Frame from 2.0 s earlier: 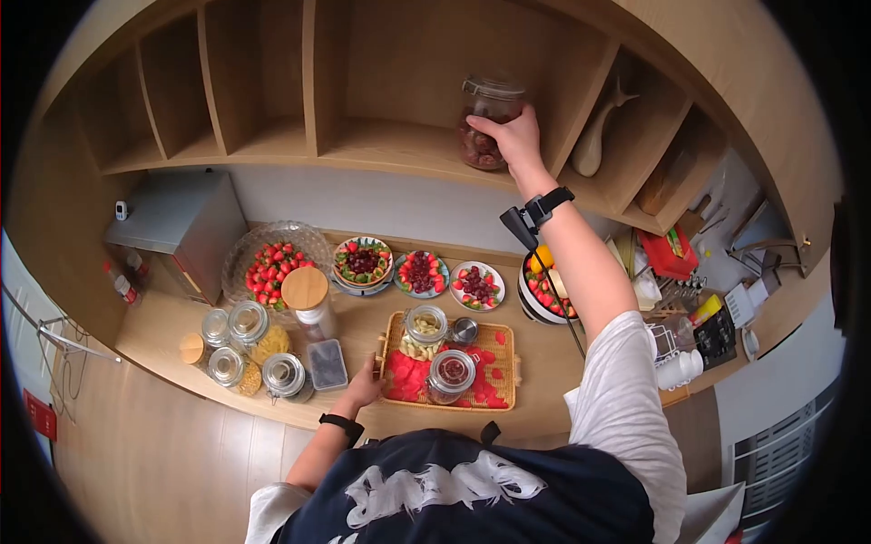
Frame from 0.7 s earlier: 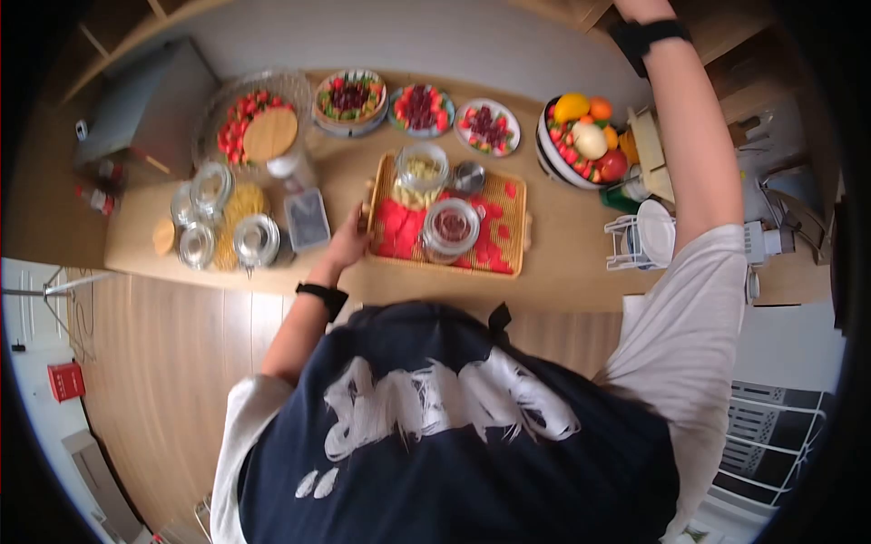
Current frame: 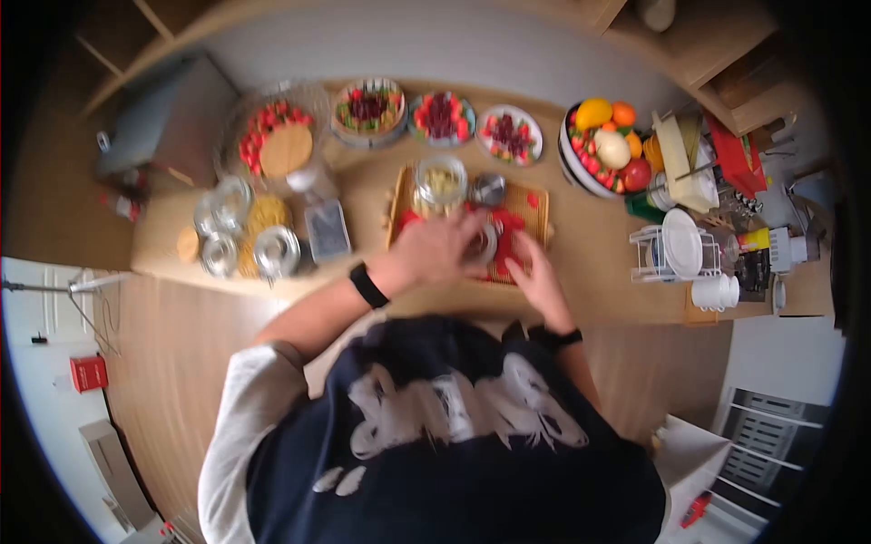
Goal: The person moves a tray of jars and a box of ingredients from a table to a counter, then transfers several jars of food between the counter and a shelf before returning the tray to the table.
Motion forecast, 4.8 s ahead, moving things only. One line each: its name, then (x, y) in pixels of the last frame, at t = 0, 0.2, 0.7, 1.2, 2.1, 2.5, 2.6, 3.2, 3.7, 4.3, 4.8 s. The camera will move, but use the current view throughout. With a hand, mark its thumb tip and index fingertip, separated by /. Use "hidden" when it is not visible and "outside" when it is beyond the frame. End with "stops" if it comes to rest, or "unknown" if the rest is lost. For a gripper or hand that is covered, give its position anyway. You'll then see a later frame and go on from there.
clip-top glass jar of red beans: (476, 242) (473, 240) (501, 171) outside outside outside outside outside outside outside outside
left hand: (475, 269)/(477, 210) (475, 272)/(490, 214) (490, 195)/(516, 101) outside outside outside outside outside outside outside outside
right hand: (508, 262)/(519, 234) (518, 270)/(531, 245) (530, 272)/(541, 254) (531, 277)/(545, 257) (528, 282)/(539, 261) (528, 280)/(536, 263) (527, 279)/(534, 263) (539, 254)/(544, 235) outside (521, 161)/(517, 153) (516, 264)/(516, 255)

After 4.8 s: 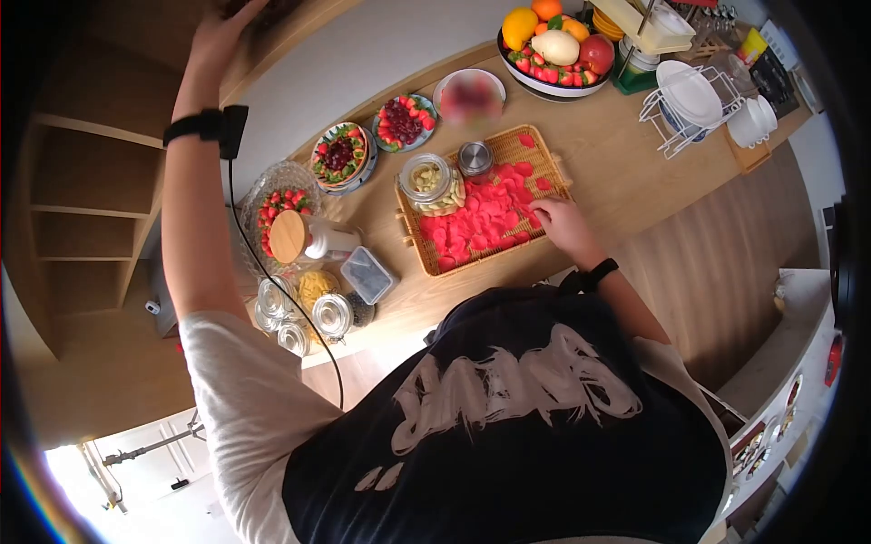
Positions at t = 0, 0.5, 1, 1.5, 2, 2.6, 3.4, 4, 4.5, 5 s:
clip-top glass jar of red beans: (269, 11) outside stops
clip-top glass jar of pale nuts: (431, 185) (431, 185) (438, 184) (360, 176) (176, 110) (195, 58) (198, 42) (207, 45) stops
small glass jar with steel lid: (475, 160) (475, 160) (475, 160) (475, 160) (475, 160) (475, 160) (475, 160) (475, 160) (480, 158) (496, 169)
left hand: (259, 1)/(232, 1) (449, 202)/(411, 150) (448, 210)/(415, 150) (343, 172)/(304, 144) (144, 91)/(128, 92) (183, 36)/(155, 38) (187, 31)/(168, 16) (189, 56)/(160, 45) (485, 175)/(456, 136) (509, 186)/(479, 148)
right hand: (538, 211)/(533, 203) (553, 211)/(545, 201) (547, 220)/(545, 218) (542, 219)/(541, 217) (545, 224)/(541, 219) (544, 231)/(541, 224) (540, 231)/(538, 224) (542, 221)/(538, 213) (498, 181)/(493, 142) (503, 195)/(498, 141)

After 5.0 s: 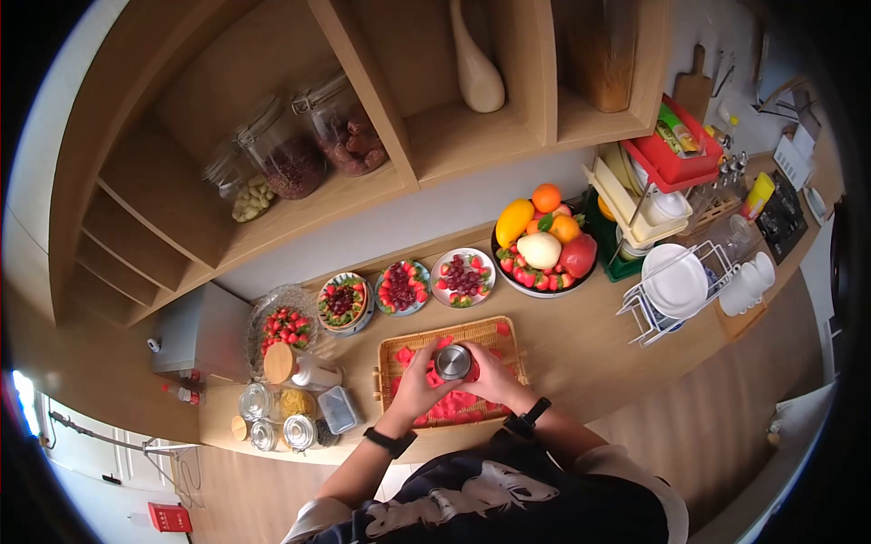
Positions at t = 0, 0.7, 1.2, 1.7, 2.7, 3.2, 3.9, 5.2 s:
small glass jar with steel lid: (453, 363) (606, 123) (574, 92) (565, 81) hidden hidden hidden (565, 85)
tall wooden-lid jar holding a white and red bottle: (299, 369) (299, 369) (299, 369) (299, 369) (299, 369) (299, 369) (279, 376) (430, 78)
left hand: (458, 381)/(442, 344) (387, 415)/(389, 402) (380, 417)/(382, 406) (363, 414)/(365, 404) (296, 442)/(296, 429) (217, 411)/(215, 400) (208, 412)/(209, 402) (241, 446)/(243, 438)
right hand: (454, 385)/(461, 339) (597, 139)/(630, 103) (563, 100)/(598, 78) (570, 111)/(566, 105) (455, 406)/(450, 401) (311, 403)/(310, 357) (278, 404)/(286, 362) (394, 73)/(432, 42)

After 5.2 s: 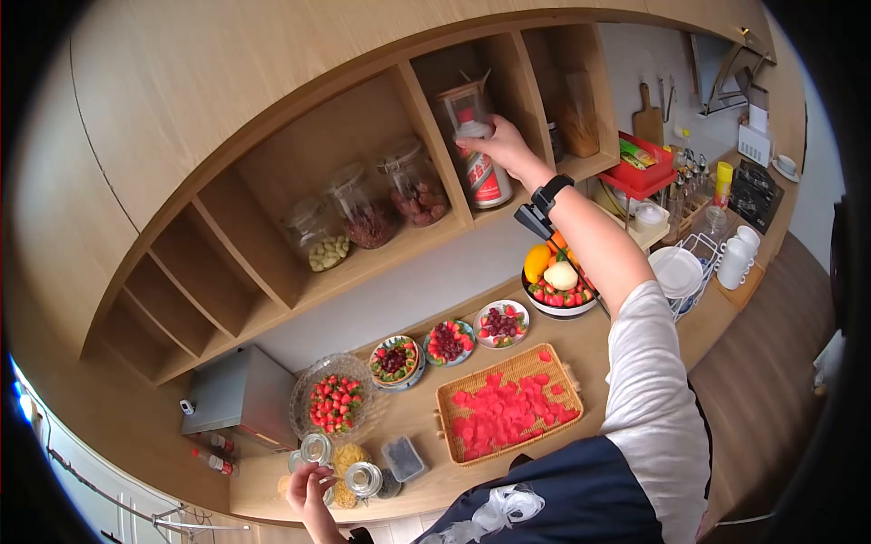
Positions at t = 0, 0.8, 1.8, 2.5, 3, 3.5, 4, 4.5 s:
tall clip-top glass jar of pasta: (335, 454) (335, 454) (335, 454) (333, 448) (330, 448) (251, 412) (221, 310) (241, 287)
left hand: (312, 473)/(315, 465) (344, 438)/(347, 432) (295, 434)/(292, 422) (332, 451)/(299, 431) (328, 452)/(299, 428) (243, 418)/(218, 376) (201, 291)/(192, 265) (226, 256)/(219, 251)
right hand: (459, 142)/(472, 124) (476, 185)/(495, 161) (492, 172)/(497, 167) (496, 412)/(491, 406) (487, 429)/(483, 424) (493, 432)/(491, 428) (504, 440)/(503, 434) (524, 449)/(523, 444)

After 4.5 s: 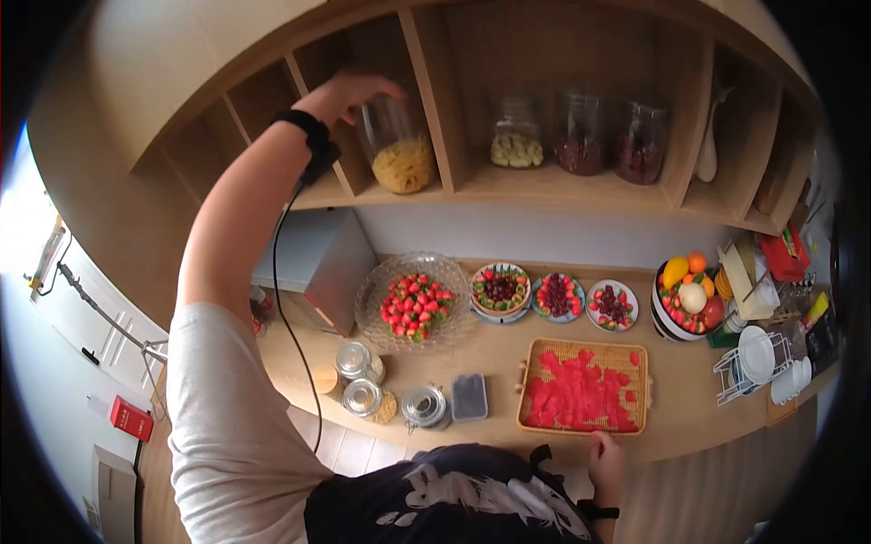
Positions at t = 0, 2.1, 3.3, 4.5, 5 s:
clip-top glass jar with dark contents: (427, 407) (427, 407) (272, 238) (334, 151) (328, 154)
left hand: (403, 97)/(385, 90) (398, 305)/(400, 274) (273, 252)/(244, 197) (343, 138)/(335, 130) (335, 131)/(331, 131)
right hand: (594, 443)/(593, 437) (575, 431)/(573, 426) (542, 402)/(538, 394) (558, 448)/(560, 441) (524, 447)/(527, 443)

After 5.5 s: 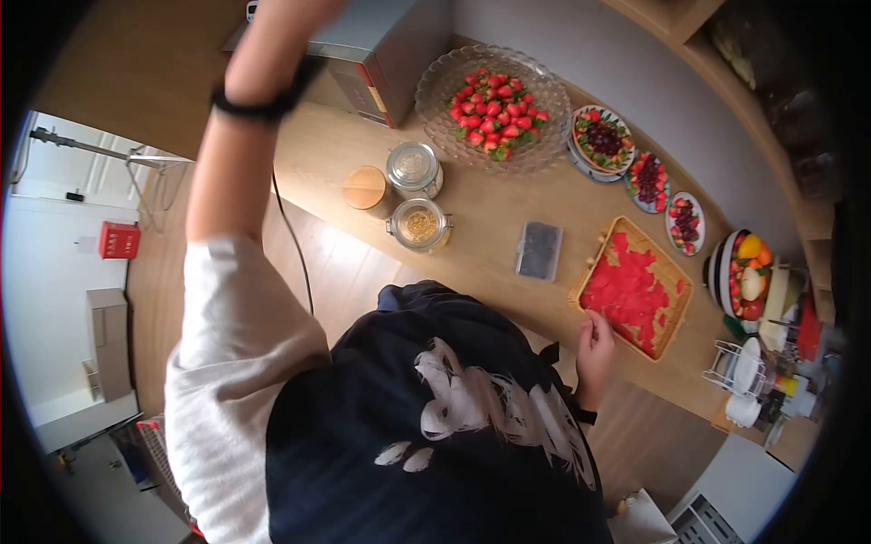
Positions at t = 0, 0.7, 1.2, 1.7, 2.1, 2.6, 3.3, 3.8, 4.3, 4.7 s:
small wooden-lid jar of brown spices: (369, 190) (364, 188) (211, 88) (163, 3) outside (199, 84) (628, 223) (644, 246) (639, 241) (639, 241)
clip-top glass jar of corn kernels: (421, 226) (416, 224) (402, 231) (392, 199) outside (540, 104) (675, 279) (667, 271) stops
left hand: outside (362, 209)/(364, 161) (205, 124)/(218, 52) (157, 14)/outside outside (178, 115)/(220, 19) (621, 246)/(641, 186) (636, 262)/(657, 221) (599, 211)/(625, 183) (427, 183)/(415, 131)
right hand: (588, 316)/(587, 308) (407, 253)/(430, 197) (374, 248)/(410, 207) (340, 225)/(428, 163) (230, 9)/outside (493, 74)/(639, 48) (672, 279)/(708, 281) (663, 281)/(700, 266) (663, 289)/(684, 282) (522, 252)/(561, 224)

